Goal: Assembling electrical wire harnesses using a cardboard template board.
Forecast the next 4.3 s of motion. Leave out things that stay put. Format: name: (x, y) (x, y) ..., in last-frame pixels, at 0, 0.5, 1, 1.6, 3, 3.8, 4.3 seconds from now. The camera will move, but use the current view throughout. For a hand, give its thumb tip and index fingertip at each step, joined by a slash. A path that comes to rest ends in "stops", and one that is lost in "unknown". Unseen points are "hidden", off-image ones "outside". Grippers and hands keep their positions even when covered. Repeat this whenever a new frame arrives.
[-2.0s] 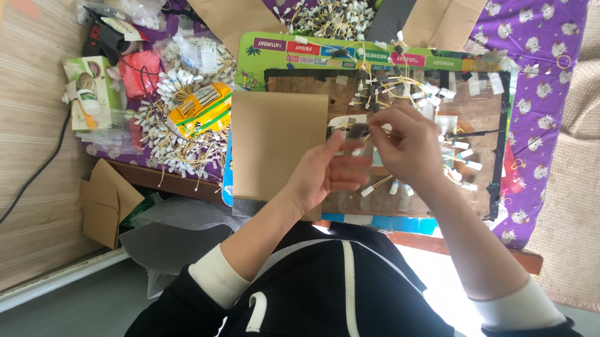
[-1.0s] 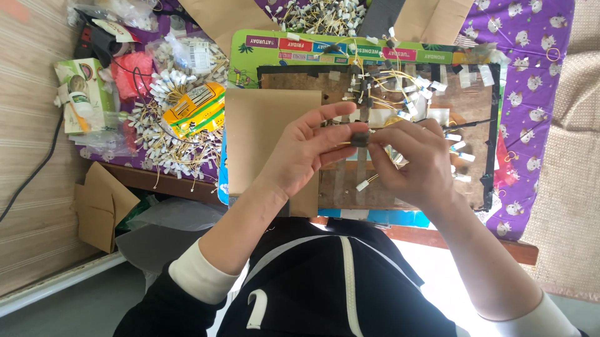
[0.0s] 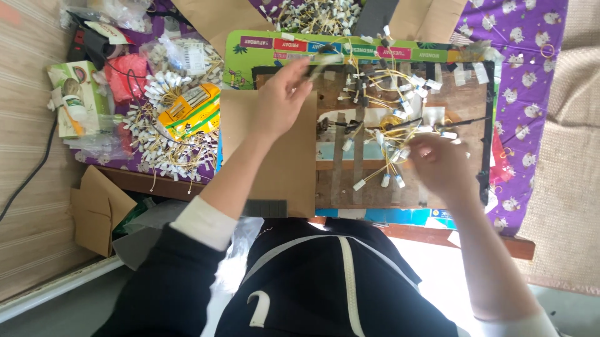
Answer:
yellow wire with white connectors: (372, 175) (376, 178) (399, 169) (322, 121) (337, 126) (343, 140) (337, 145)
dark gray foam strip: hidden hidden (270, 194) (302, 159) (343, 129) (344, 143) (343, 141)
left hand: (310, 84)/(310, 60) (269, 208)/(281, 208) (282, 209)/(285, 205) (302, 169)/(303, 157) (342, 122)/(332, 133) (353, 150)/(352, 129) (350, 146)/(346, 128)
right hand: (414, 147)/(406, 144) (384, 170)/(389, 168) (406, 153)/(408, 150) (338, 120)/(331, 119) (355, 127)/(350, 122) (357, 138)/(355, 143) (357, 147)/(354, 147)

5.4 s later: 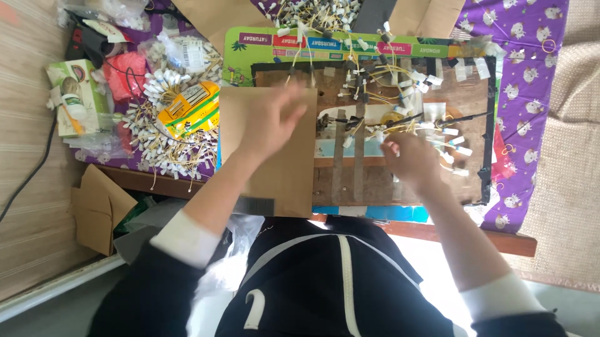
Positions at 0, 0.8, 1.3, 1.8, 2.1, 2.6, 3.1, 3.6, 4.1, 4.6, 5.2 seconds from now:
yellow wire with white connectors: hidden hidden (411, 124) (357, 116) (335, 116) (349, 112) (337, 115) (338, 113) (343, 117) stops
dark gray foam strip: hidden (254, 205) (295, 182) (291, 155) (291, 151) (312, 133) (309, 134) (309, 107) (321, 131) (343, 124) (345, 120)
left hand: (307, 109)/(304, 89) (270, 222)/(267, 221) (291, 190)/(292, 162) (290, 161)/(291, 149) (290, 157)/(289, 148) (309, 139)/(308, 134) (305, 137)/(305, 134) (319, 113)/(308, 109) (321, 137)/(315, 134) (343, 130)/(339, 131) (347, 122)/(349, 144)
right hand: (384, 149)/(383, 146) (409, 145)/(415, 146) (418, 127)/(420, 122) (360, 115)/(355, 109) (340, 115)/(338, 114) (356, 112)/(351, 112) (341, 116)/(338, 115) (343, 115)/(344, 116) (357, 119)/(354, 109) (358, 120)/(351, 111) (360, 115)/(355, 114)

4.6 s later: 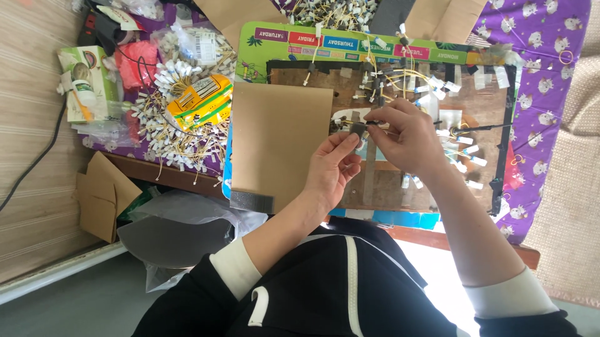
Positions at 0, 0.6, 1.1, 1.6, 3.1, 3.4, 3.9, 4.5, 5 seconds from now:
yellow wire with white connectors: (358, 124) (362, 124) (366, 131) (373, 140) hidden hidden hidden hidden hidden
dark gray foam strip: (357, 130) (360, 126) (368, 129) (376, 138) hidden hidden hidden hidden hidden
yellow wire with white connectors: hidden hidden hidden hidden (432, 134) (453, 106) (366, 133) (360, 125) (359, 124)
dark gray foam strip: hidden hidden hidden hidden hidden hidden (256, 201) (346, 138) (355, 132)
left hand: (357, 136)/(352, 136) (363, 128)/(362, 151) (357, 112)/(375, 121) (348, 115)/(363, 104) (259, 201)/(263, 193) (268, 211)/(275, 194) (280, 211)/(268, 213) (346, 149)/(336, 140) (355, 139)/(350, 138)
right hand: (373, 127)/(367, 117) (376, 122)/(371, 121) (387, 130)/(382, 134) (397, 140)/(389, 142) (427, 137)/(427, 135) (458, 112)/(451, 100) (360, 127)/(360, 130) (371, 130)/(366, 113) (369, 130)/(367, 114)

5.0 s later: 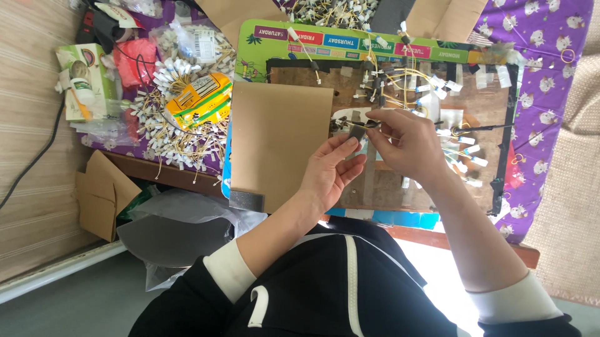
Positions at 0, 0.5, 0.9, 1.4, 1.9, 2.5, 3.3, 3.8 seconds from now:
yellow wire with white connectors: (360, 124) (362, 125) (365, 119) (377, 144) (371, 146) (375, 119) hidden hidden
dark gray foam strip: (356, 133) (361, 130) (364, 120) (381, 152) (374, 143) (375, 119) hidden hidden
left hand: (356, 140)/(351, 139) (363, 126)/(352, 134) (339, 114)/(374, 129) (384, 153)/(388, 130) (351, 122)/(367, 103) (379, 139)/(388, 114) (250, 210)/(264, 194) (259, 204)/(255, 203)
right hand: (370, 130)/(368, 115) (374, 129)/(369, 121) (379, 121)/(379, 120) (387, 142)/(385, 144) (390, 153)/(387, 150) (397, 139)/(397, 133) (423, 150)/(422, 143) (418, 154)/(412, 149)

